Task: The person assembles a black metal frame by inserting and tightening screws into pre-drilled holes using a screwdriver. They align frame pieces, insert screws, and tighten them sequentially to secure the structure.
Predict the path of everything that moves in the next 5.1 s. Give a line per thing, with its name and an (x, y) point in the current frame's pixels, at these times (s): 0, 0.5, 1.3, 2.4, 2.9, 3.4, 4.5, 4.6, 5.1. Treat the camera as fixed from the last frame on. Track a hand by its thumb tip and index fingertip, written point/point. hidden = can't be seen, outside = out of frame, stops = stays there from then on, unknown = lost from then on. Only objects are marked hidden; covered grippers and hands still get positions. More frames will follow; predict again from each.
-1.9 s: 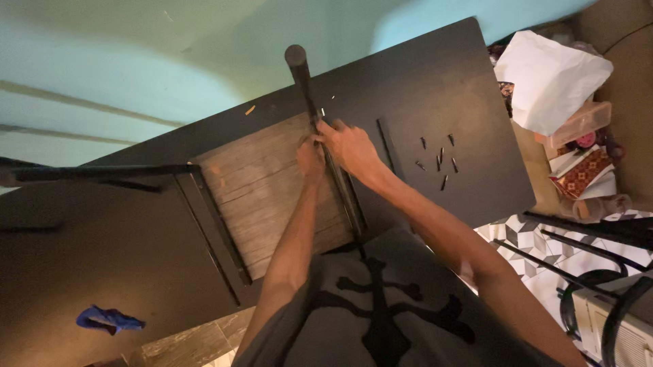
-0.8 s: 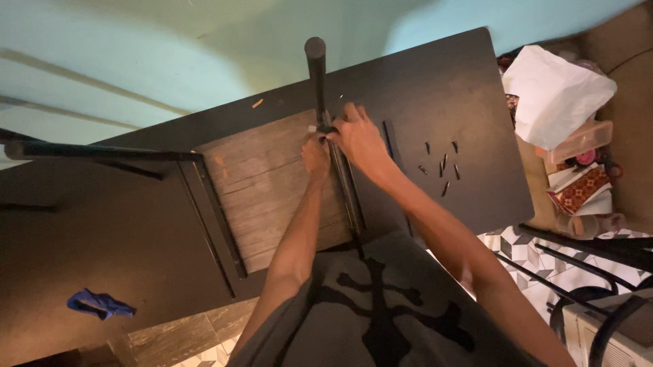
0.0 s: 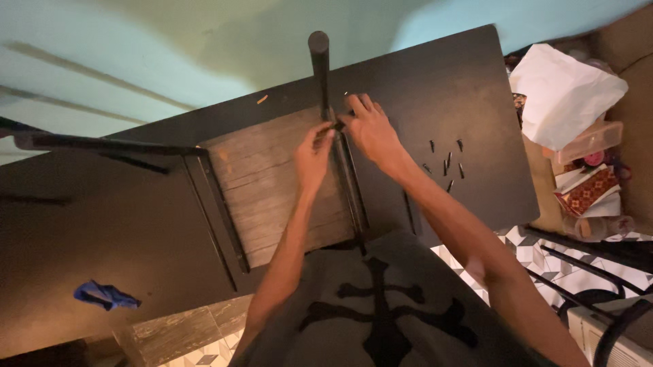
left hand: (332, 136)/(330, 126) (334, 125)/(336, 110) (327, 119)/(335, 108) (328, 130)/(323, 125) (329, 133)/(325, 129) stops
right hand: (347, 130)/(341, 115) (340, 126)/(341, 113) (335, 126)/(341, 118) (339, 134)/(347, 123) (337, 125)/(347, 107) (361, 133)/(325, 121) (328, 136)/(343, 119) (329, 136)/(344, 123) (325, 131)/(344, 127)

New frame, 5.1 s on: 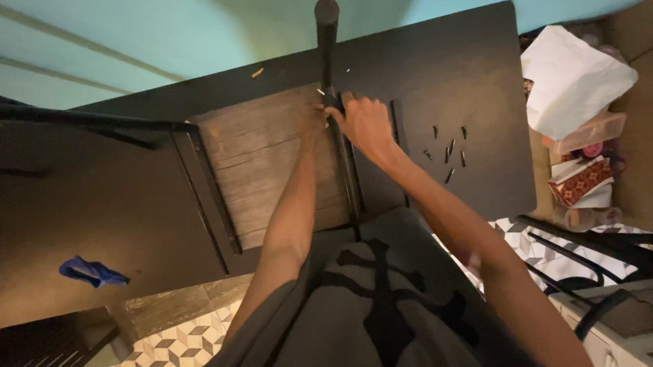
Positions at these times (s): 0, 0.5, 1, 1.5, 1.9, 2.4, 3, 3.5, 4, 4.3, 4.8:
black and teal T-handle hex key: (333, 102) (334, 99) (342, 93) (343, 107) (336, 103) (334, 101) (335, 108) (332, 99) (342, 97) (344, 95) (338, 94)
left hand: (327, 113)/(323, 109) (328, 113)/(324, 109) (328, 113)/(324, 109) (327, 114)/(324, 110) (327, 112)/(324, 109) (327, 113)/(325, 110) (326, 109)/(324, 107) (325, 108)/(324, 107) (325, 105)/(324, 104) (326, 109)/(324, 104) (340, 116)/(332, 91)
right hand: (330, 110)/(350, 106) (335, 106)/(345, 104) (339, 102)/(347, 79) (364, 109)/(336, 92) (342, 113)/(355, 105) (339, 109)/(338, 86) (344, 108)/(352, 97) (336, 106)/(354, 107) (338, 104)/(354, 112) (341, 104)/(354, 86) (363, 113)/(340, 98)

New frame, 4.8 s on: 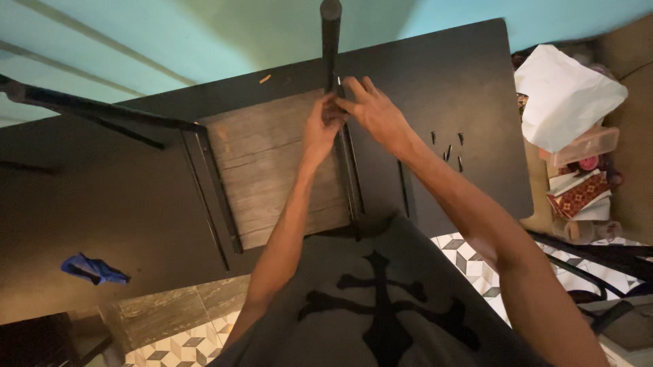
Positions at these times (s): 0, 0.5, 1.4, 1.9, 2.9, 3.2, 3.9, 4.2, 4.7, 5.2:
black and teal T-handle hex key: (340, 97) (342, 108) (345, 109) (341, 109) (391, 156) (385, 187) (374, 208) (372, 210) (366, 214) (362, 218)
left hand: (341, 118)/(334, 94) (344, 114)/(335, 100) (338, 111)/(332, 96) (317, 124)/(319, 118) (332, 142)/(328, 129) (342, 181)/(342, 174) (345, 209)/(346, 202) stops
right hand: (363, 115)/(341, 100) (352, 114)/(347, 101) (348, 117)/(353, 107) (351, 113)/(346, 100) (387, 163)/(395, 151) (379, 191)/(388, 181) (369, 213)/(379, 208) (368, 213)/(378, 207) (364, 217)/(372, 210) (358, 219)/(364, 208)

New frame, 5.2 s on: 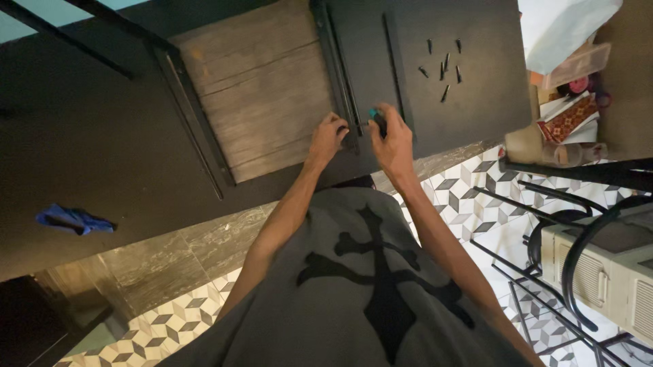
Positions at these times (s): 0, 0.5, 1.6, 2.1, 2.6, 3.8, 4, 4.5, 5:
black and teal T-handle hex key: (377, 118) (381, 117) (395, 121) (387, 122) (369, 126) (365, 116) (369, 122) (360, 135) (363, 124)
right hand: (372, 120)/(378, 106) (381, 120)/(381, 104) (395, 124)/(397, 111) (385, 125)/(390, 110) (361, 123)/(370, 114) (381, 136)/(360, 115) (370, 139)/(358, 122) (368, 133)/(361, 117) (369, 130)/(375, 126)

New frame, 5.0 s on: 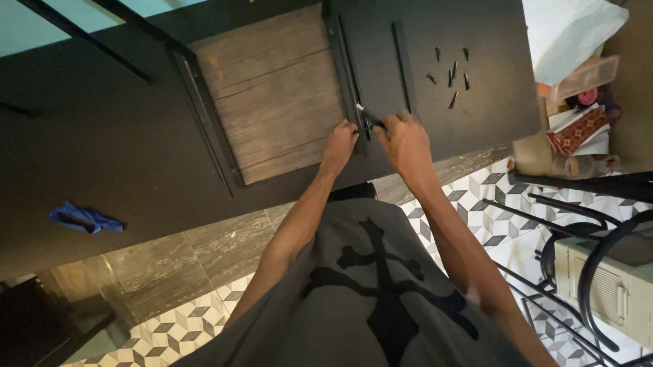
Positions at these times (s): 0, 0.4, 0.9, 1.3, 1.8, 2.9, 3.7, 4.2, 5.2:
black and teal T-handle hex key: (373, 120) (376, 112) (381, 113) (385, 104) (421, 53) (389, 95) (400, 72) stops
black metal leg frame: (345, 79) (344, 76) (348, 73) (348, 71) (341, 66) (330, 81) (342, 73) (341, 69) (351, 67)
left hand: (357, 134)/(355, 129) (357, 133)/(357, 129) (359, 131)/(359, 126) (358, 131)/(356, 126) (347, 114)/(344, 106) (340, 118)/(336, 109) (354, 116)/(344, 107) (345, 117)/(345, 103) (357, 128)/(354, 123)
right hand: (379, 127)/(385, 123) (384, 128)/(375, 113) (369, 128)/(375, 109) (390, 117)/(378, 103) (419, 77)/(426, 70) (393, 106)/(392, 108) (362, 93)/(359, 91) (340, 91)/(339, 93) (356, 75)/(349, 75)

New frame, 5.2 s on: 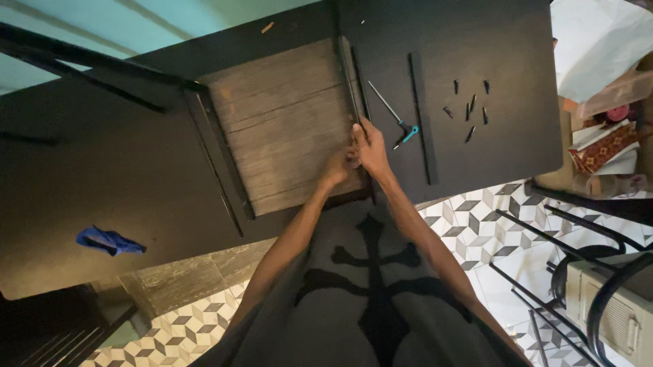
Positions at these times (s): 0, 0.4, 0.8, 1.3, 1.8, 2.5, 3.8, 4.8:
black and teal T-handle hex key: (405, 127) (405, 127) (405, 127) (405, 127) (405, 127) (405, 127) (389, 67) (379, 65)
left hand: (359, 160)/(356, 153) (365, 163)/(353, 157) (364, 167)/(351, 160) (361, 165)/(352, 158) (347, 142)/(350, 148) (355, 122)/(354, 119) (363, 127)/(365, 124) (367, 130)/(366, 123)
right hand: (355, 125)/(350, 120) (357, 126)/(352, 116) (354, 124)/(351, 131) (359, 126)/(357, 135) (350, 135)/(355, 126) (367, 164)/(371, 158) (394, 71)/(397, 56) (385, 63)/(384, 49)

